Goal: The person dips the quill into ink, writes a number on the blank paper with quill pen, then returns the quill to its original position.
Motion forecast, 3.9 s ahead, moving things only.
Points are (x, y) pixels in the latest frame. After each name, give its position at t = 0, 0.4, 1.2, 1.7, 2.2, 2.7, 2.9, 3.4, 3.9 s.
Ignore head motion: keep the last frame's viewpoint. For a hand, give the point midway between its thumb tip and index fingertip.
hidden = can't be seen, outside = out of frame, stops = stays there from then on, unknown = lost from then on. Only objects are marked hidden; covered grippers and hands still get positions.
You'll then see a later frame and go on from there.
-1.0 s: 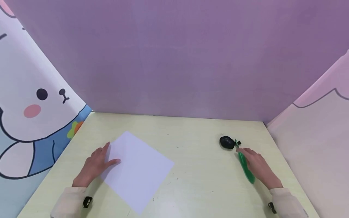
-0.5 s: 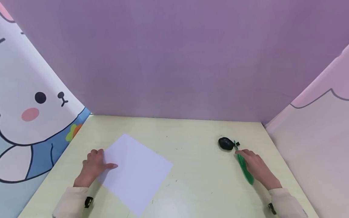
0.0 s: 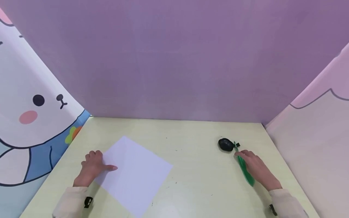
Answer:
green quill pen: (243, 165) (243, 165) (243, 165) (243, 165) (241, 166) (240, 167) (238, 167) (233, 158) (233, 150)
right hand: (240, 159) (240, 159) (240, 158) (239, 156) (239, 156) (240, 158) (241, 157) (239, 152) (240, 151)

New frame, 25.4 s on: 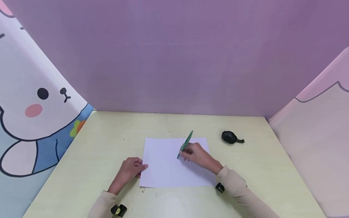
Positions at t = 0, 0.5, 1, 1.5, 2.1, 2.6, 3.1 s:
right hand: (179, 154) (179, 157) (179, 160) (181, 161) (184, 162) stops

